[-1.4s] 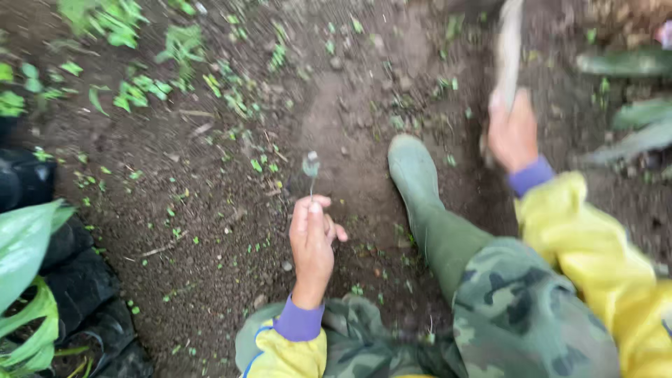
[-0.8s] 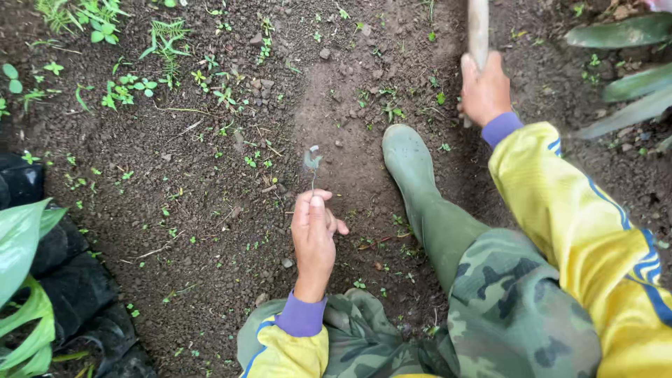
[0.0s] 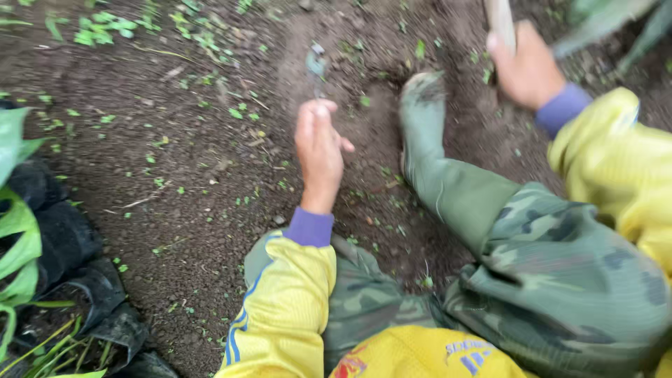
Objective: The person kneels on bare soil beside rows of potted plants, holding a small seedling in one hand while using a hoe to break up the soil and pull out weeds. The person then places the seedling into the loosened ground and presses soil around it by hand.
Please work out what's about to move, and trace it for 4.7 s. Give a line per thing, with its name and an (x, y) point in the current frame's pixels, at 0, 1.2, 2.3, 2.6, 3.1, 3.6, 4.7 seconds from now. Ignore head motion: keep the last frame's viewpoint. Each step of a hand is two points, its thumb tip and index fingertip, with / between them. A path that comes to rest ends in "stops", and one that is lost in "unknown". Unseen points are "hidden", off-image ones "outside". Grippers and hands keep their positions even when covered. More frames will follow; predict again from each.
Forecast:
small hoe with wooden handle: (499, 15) (485, 91) (377, 92) outside outside (348, 50) (328, 42)
mosquito coil piece on a wire: (316, 69) (324, 69) (236, 114) (234, 113) (230, 130) (220, 144) (224, 136)
left hand: (319, 110)/(333, 108) (329, 109)/(343, 107) (254, 148)/(269, 140) (252, 143)/(265, 136) (249, 160)/(261, 152) (245, 177)/(257, 166) (246, 168)/(258, 157)
right hand: (494, 39)/(509, 46) (461, 131)/(450, 143) (390, 122)/(392, 122) outside outside (363, 82)/(368, 90) (340, 77)/(346, 84)

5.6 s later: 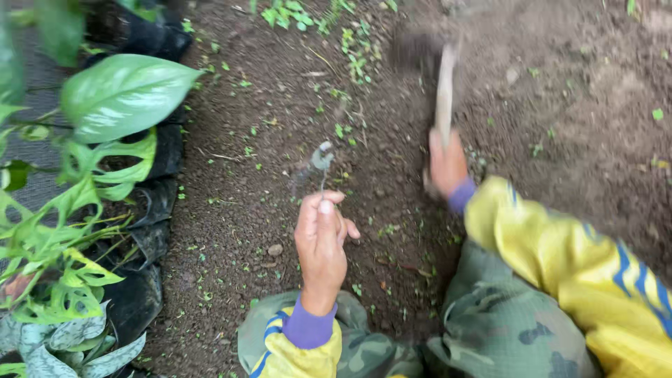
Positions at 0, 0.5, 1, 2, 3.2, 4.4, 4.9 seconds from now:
small hoe with wooden handle: (444, 97) (419, 102) (407, 139) (432, 204) (476, 196) (457, 262) (460, 270)
mosquito coil piece on a wire: (322, 164) (316, 163) (316, 159) (295, 145) (283, 140) (309, 143) (321, 139)
left hand: (324, 204)/(341, 196) (318, 202)/(335, 194) (317, 201)/(336, 193) (303, 187)/(322, 180) (291, 181)/(312, 176) (312, 181)/(332, 179) (322, 177)/(341, 175)
right hand: (436, 134)/(439, 136) (416, 131)/(422, 126) (409, 163)/(407, 161) (443, 233)/(453, 238) (461, 233)/(455, 243) (449, 287)/(446, 296) (441, 284)/(441, 295)

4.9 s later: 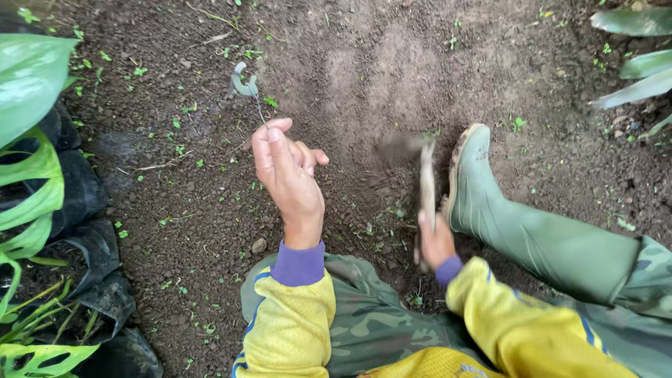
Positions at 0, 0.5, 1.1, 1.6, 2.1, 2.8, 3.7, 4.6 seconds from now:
small hoe with wooden handle: (427, 184) (490, 56) (477, 128) (453, 203) (479, 162) (449, 137) outside outside
mosquito coil piece on a wire: (250, 89) (256, 90) (266, 76) (287, 64) (306, 69) (293, 75) (277, 83) (279, 91)
left hand: (269, 132)/(288, 123) (275, 133)/(294, 124) (283, 117)/(299, 112) (301, 107)/(316, 101) (314, 110)/(328, 107) (302, 116)/(317, 114) (289, 122)/(301, 118) (289, 127)/(302, 124)
right hand: (418, 203)/(421, 214) (477, 102)/(501, 101) (466, 164)/(487, 165) (444, 211)/(459, 209) (460, 186)/(464, 197) (432, 172)/(433, 182) outside/(611, 5) (448, 22)/(449, 34)

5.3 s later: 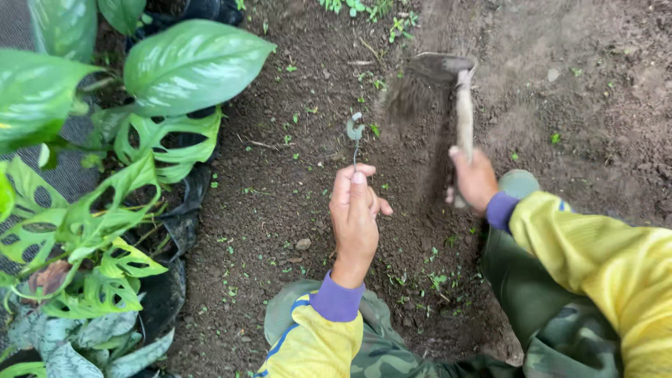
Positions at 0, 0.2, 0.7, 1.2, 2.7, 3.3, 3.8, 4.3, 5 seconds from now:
small hoe with wooden handle: (464, 116) (481, 77) (431, 169) (429, 194) (465, 195) (457, 306) (611, 157) (642, 129) (651, 123)
mosquito coil piece on a wire: (355, 133) (358, 133) (306, 126) (304, 120) (341, 120) (337, 118) (365, 114) (349, 129) (386, 119)
left hand: (355, 175)/(372, 171) (360, 176)/(376, 171) (320, 166)/(338, 159) (319, 160)/(338, 152) (346, 155)/(365, 145) (344, 160)/(362, 156) (366, 155)/(380, 151) (348, 161)/(359, 159) (380, 153)/(388, 152)
right hand: (453, 134)/(454, 142) (460, 123)/(459, 136) (434, 187)/(436, 196) (428, 211)/(429, 219) (462, 220)/(462, 233) (449, 311)/(450, 319) (592, 195)/(632, 199) (581, 170)/(599, 180) (581, 171)/(593, 178)

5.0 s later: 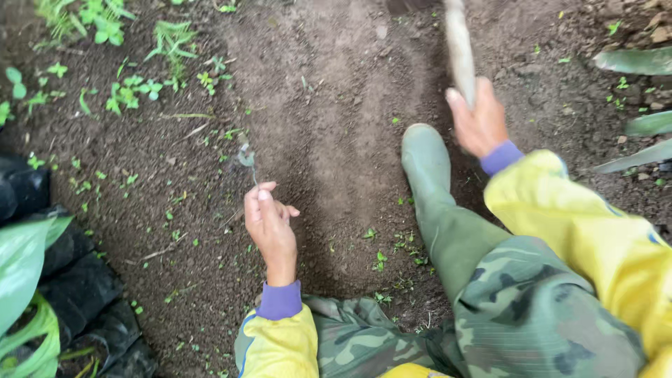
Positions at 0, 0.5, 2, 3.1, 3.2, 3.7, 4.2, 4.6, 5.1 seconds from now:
small hoe with wooden handle: (459, 47) (369, 25) outside stops
mosquito coil piece on a wire: (248, 160) (246, 136) outside outside outside outside outside outside outside
left hand: (260, 193)/(271, 185) (263, 159)/(273, 154) outside/(16, 59) (19, 276)/(61, 237) (11, 268)/(55, 229) (8, 263)/(60, 227) (7, 262)/(59, 225) outside/(54, 211) (14, 261)/(59, 224)
right hand: (450, 101)/(467, 98) (397, 118)/(410, 110) (306, 36)/(286, 28) (225, 85)/(214, 81) (230, 101)/(213, 89) (227, 89)/(219, 87) (221, 113)/(228, 107) (250, 155)/(246, 143) (272, 99)/(267, 93)

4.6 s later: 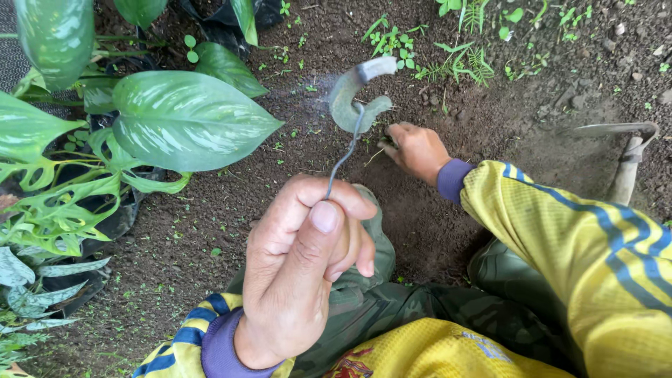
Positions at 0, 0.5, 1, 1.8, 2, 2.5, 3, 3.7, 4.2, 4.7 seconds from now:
mosquito coil piece on a wire: (357, 116) (326, 113) (304, 104) (384, 90) (390, 90) (376, 86) (370, 85) (377, 80) (373, 76) (367, 72)
bunch of feathery green weeds: (460, 63) (460, 63) (460, 63) (460, 63) (460, 63) (472, 46) (484, 37) outside outside outside
left hand: (323, 208)/(364, 210) (301, 202)/(342, 201) (290, 191)/(329, 192) (355, 161)/(384, 167) (358, 161)/(386, 166) (347, 157)/(377, 163) (341, 159)/(371, 164) (347, 154)/(377, 161) (343, 154)/(374, 158) (335, 150)/(367, 154)
right hand: (382, 146)/(391, 135) (443, 137)/(445, 127) (452, 118)/(460, 113) (443, 97)/(457, 92) (445, 95)/(454, 93) (469, 54)/(472, 49) (467, 51)/(474, 43) (458, 10)/outside (440, 6)/outside outside

